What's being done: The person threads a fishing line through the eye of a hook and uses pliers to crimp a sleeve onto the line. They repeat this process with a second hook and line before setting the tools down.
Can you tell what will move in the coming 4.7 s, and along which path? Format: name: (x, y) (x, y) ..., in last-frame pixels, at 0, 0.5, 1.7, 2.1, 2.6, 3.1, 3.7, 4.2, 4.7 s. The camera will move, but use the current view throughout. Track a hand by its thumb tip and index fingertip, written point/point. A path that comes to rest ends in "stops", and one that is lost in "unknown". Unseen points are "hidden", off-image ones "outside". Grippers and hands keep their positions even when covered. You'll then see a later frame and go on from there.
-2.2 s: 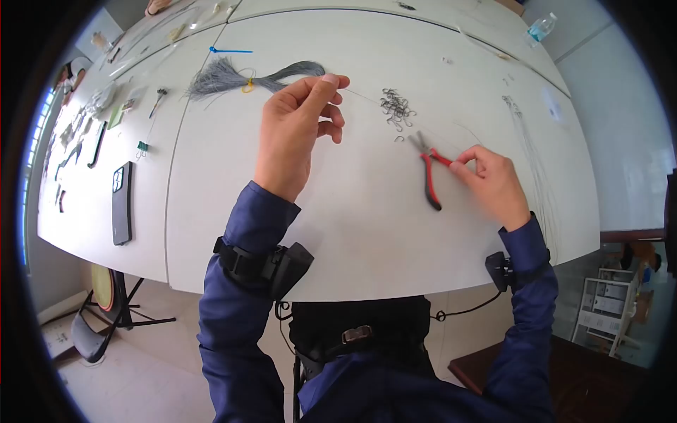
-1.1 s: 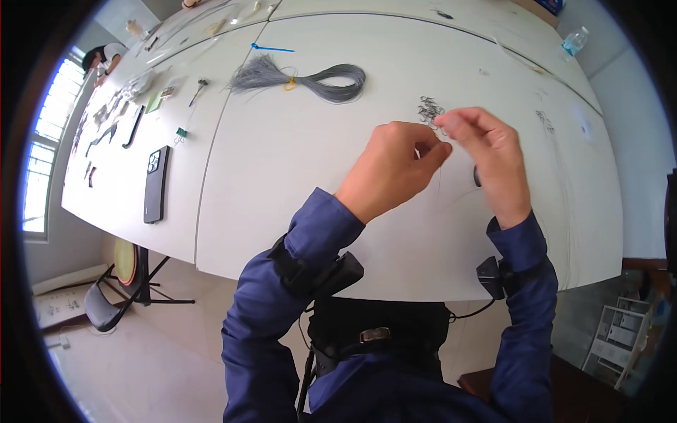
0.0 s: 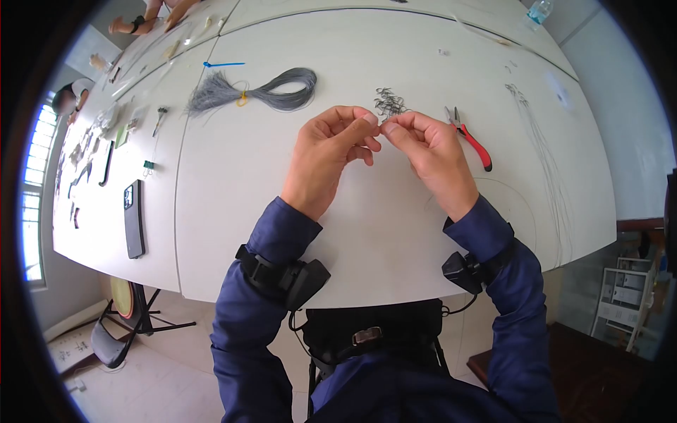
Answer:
strand of gray fishing line: (492, 180) (486, 179) (489, 181) (488, 182) (441, 174) (416, 132) (417, 165) (401, 184) (398, 182)
small metal fishing hook: (379, 126) (383, 125) (383, 123) (384, 124) (373, 115) (343, 121) (384, 151) (370, 148) (371, 145)
left hand: (370, 117)/(373, 120) (376, 124)/(381, 128) (378, 122)/(375, 131) (385, 128)/(384, 134) (368, 117)/(373, 122) (333, 121)/(341, 134) (378, 151)/(378, 155) (362, 148)/(361, 144) (358, 151)/(359, 146)
right hand: (389, 126)/(386, 133) (395, 121)/(394, 128) (392, 122)/(393, 114) (394, 124)/(393, 122) (382, 143)/(384, 140) (532, 90)/(507, 75) (447, 130)/(426, 126) (387, 154)/(380, 153) (391, 143)/(388, 144)

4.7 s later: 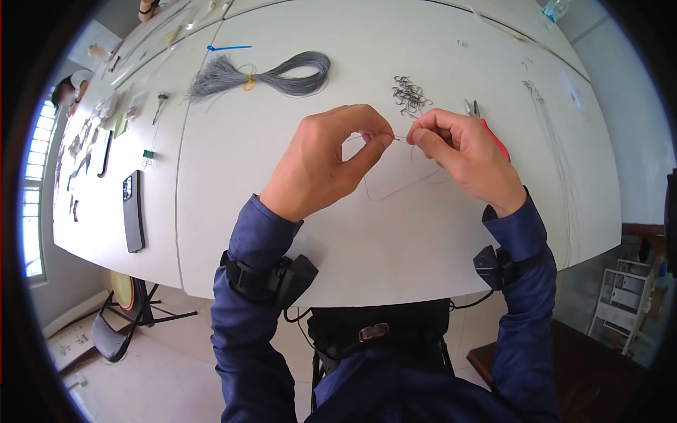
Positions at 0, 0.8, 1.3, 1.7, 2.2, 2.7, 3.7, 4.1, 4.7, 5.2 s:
left hand: (381, 143)/(382, 138) (382, 141)/(380, 136) (383, 140)/(381, 136) (379, 142)/(382, 137) (384, 141)/(385, 133) (385, 144)/(384, 139) (388, 152)/(393, 143) (386, 140)/(384, 134) (384, 145)/(387, 137) (393, 151)/(392, 141)
right hand: (415, 136)/(409, 136) (417, 122)/(415, 124) (410, 139)/(412, 140) (405, 134)/(403, 137) (401, 137)/(398, 144) (408, 132)/(403, 136) (409, 131)/(404, 135) (408, 139)/(408, 142) (406, 139)/(404, 137) (411, 133)/(405, 145)

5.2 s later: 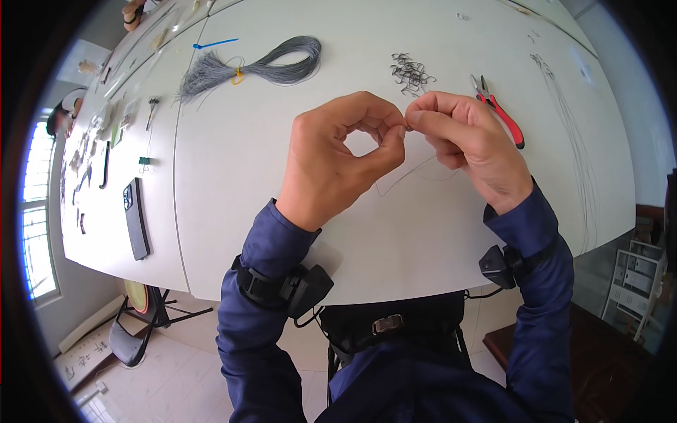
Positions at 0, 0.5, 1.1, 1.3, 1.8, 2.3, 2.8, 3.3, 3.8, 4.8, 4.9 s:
strand of gray fishing line: (419, 166) (413, 168) (419, 168) (429, 164) (428, 164) (418, 162) (426, 159) (418, 163) (402, 165) (404, 162) (418, 154)
small metal fishing hook: (406, 127) (399, 104) (403, 115) (415, 123) (398, 103) (394, 102) (400, 117) (402, 111) (385, 91) (395, 102) (404, 111)
left hand: (394, 135)/(393, 124) (392, 110)/(388, 108) (390, 119)/(388, 114) (401, 127)/(398, 122) (390, 111)/(385, 107) (385, 105)/(381, 102) (389, 124)/(387, 116) (395, 120)/(390, 114) (377, 99)/(373, 92) (384, 107)/(381, 105) (392, 117)/(388, 113)
right hand: (413, 113)/(407, 127) (405, 117)/(403, 124) (415, 102)/(419, 96) (412, 97)/(414, 98) (420, 93)/(413, 96) (416, 103)/(413, 113) (418, 106)/(419, 106) (413, 110)/(408, 116) (403, 120)/(407, 114) (405, 117)/(412, 113) (416, 107)/(422, 104)

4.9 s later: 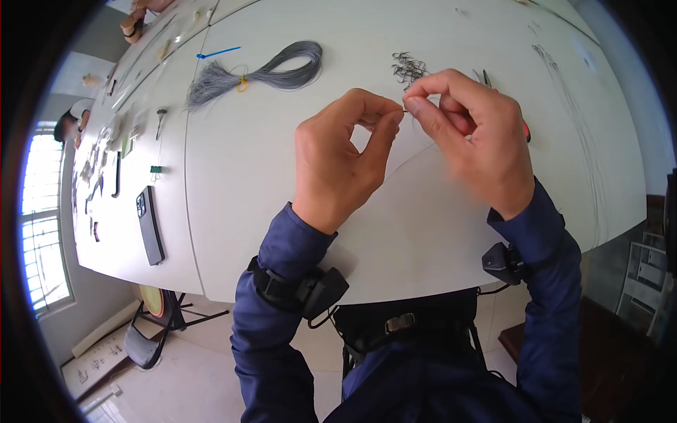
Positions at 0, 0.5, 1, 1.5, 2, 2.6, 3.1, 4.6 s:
strand of gray fishing line: (420, 153) (403, 164) (418, 155) (408, 158) (413, 157) (400, 162) (415, 155) (426, 153)
small metal fishing hook: (404, 111) (391, 101) (402, 105) (388, 97) (400, 101) (388, 96) (397, 103) (412, 117)
left hand: (393, 117)/(388, 114) (382, 106)/(379, 106) (392, 114)/(387, 111) (382, 106)/(374, 97) (393, 110)/(388, 94) (382, 105)/(376, 102) (390, 112)/(384, 108) (404, 124)/(398, 122)
right hand: (415, 106)/(421, 103) (400, 126)/(405, 116) (405, 115)/(404, 121) (404, 99)/(396, 109) (417, 96)/(408, 107) (398, 121)/(404, 119) (412, 116)/(413, 113) (417, 104)/(417, 104)

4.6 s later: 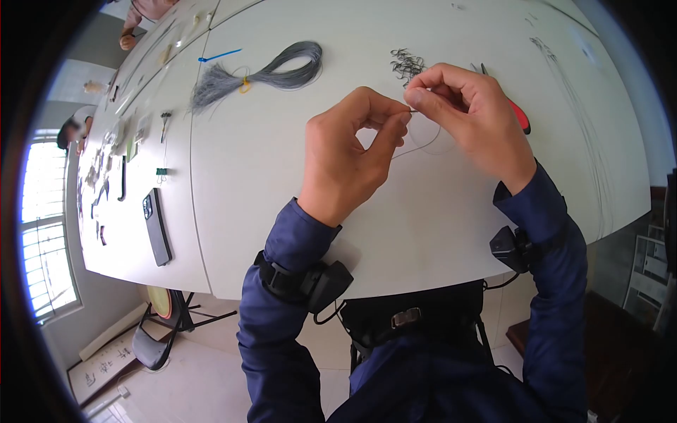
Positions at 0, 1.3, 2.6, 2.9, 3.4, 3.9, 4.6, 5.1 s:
red and black pliers: (507, 103) (507, 103) (507, 103) (507, 103) (493, 101) (491, 95) (417, 151) (425, 149)
strand of gray fishing line: (425, 146) (422, 147) (376, 116) (404, 101) (457, 163) (462, 168) (397, 149) (399, 152)
small metal fishing hook: (410, 111) (397, 99) (375, 85) (331, 77) (384, 103) (391, 104) (387, 96) (384, 95)
left hand: (403, 118)/(397, 116) (387, 107)/(382, 102) (365, 89)/(368, 87) (322, 80)/(330, 82) (374, 100)/(370, 106) (383, 101)/(382, 107) (381, 103)/(378, 98) (380, 102)/(374, 98)
right hand: (415, 98)/(415, 99) (414, 105)/(413, 96) (391, 139)/(374, 140) (462, 132)/(454, 145) (490, 128)/(506, 97) (492, 108)/(506, 100) (425, 135)/(411, 155) (420, 128)/(412, 150)

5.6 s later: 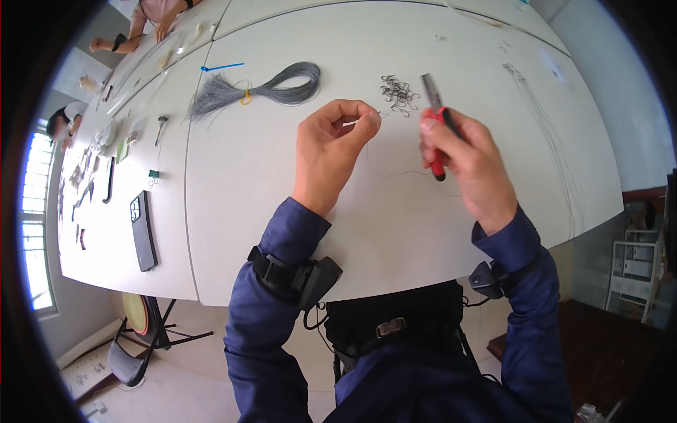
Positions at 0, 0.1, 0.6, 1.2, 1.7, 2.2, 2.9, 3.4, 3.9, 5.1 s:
red and black pliers: (438, 123) (451, 122) (407, 126) (425, 128) (399, 154) (447, 131) (598, 139) (613, 150) (569, 123) (438, 109)
strand of gray fishing line: (413, 172) (427, 162) (383, 127) (392, 143) (376, 134) (401, 153) (479, 99) (487, 101) (452, 135) (397, 117)
small metal fishing hook: (380, 113) (376, 109) (375, 107) (372, 108) (372, 108) (368, 111) (368, 113) (364, 114) (377, 106) (374, 104)
left hand: (373, 115)/(375, 117) (369, 112)/(373, 115) (356, 107)/(371, 109) (365, 111)/(367, 113) (369, 112)/(363, 110) (365, 116)/(361, 115) (364, 118)/(364, 119) (356, 115)/(364, 123) (373, 113)/(376, 115) (367, 106)/(374, 112)
right hand: (428, 118)/(419, 133) (440, 120)/(436, 133) (386, 140)/(392, 139) (426, 110)/(408, 130) (398, 129)/(383, 162) (449, 101)/(433, 128) (600, 124)/(590, 123) (615, 138)/(608, 136) (563, 109)/(554, 106) (431, 90)/(429, 119)

